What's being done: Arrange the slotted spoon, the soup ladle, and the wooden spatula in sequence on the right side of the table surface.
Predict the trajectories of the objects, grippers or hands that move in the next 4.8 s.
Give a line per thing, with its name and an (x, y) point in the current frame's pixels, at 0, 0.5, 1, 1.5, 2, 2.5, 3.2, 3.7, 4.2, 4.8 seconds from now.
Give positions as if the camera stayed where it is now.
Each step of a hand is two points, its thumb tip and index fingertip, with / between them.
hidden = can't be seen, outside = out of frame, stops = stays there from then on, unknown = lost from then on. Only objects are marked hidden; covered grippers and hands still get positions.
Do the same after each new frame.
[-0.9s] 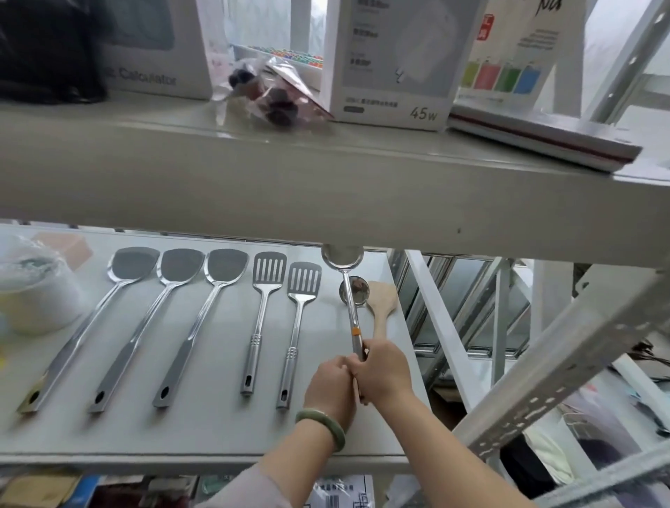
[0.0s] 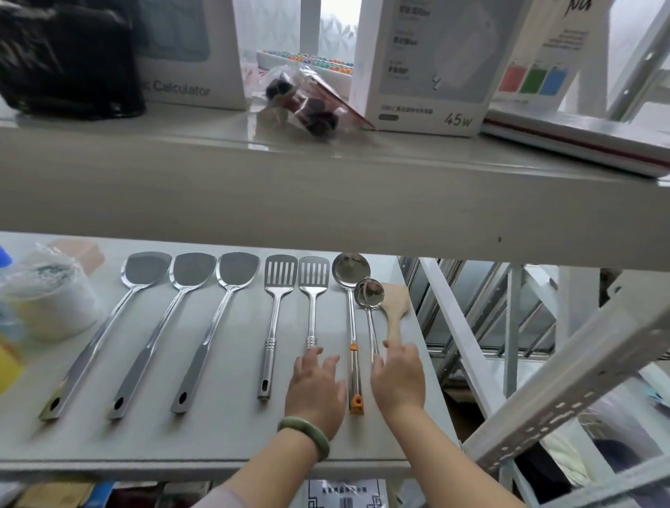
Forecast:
small steel soup ladle: (372, 333) (372, 333) (373, 334) (405, 339) (397, 338) (380, 339) (380, 339) (379, 338) (373, 337) (371, 338)
wooden spatula: (395, 335) (405, 344) (390, 327) (421, 337) (407, 332) (400, 331) (415, 355) stops
left hand: (342, 370)/(336, 345) (366, 385)/(357, 355) (365, 385)/(355, 353) (364, 384)/(355, 350) (364, 384)/(355, 351) (363, 384)/(354, 351) (363, 382)/(353, 350) (359, 386)/(350, 353) (359, 381)/(349, 352) (291, 369)/(291, 346)
right hand: (378, 350)/(385, 340) (397, 373)/(417, 371) (381, 364)/(388, 369) (410, 362)/(420, 370) (400, 368)/(401, 370) (392, 358)/(400, 354) (415, 374)/(419, 375) (371, 368)/(377, 349) (368, 367)/(372, 351) (319, 364)/(321, 340)

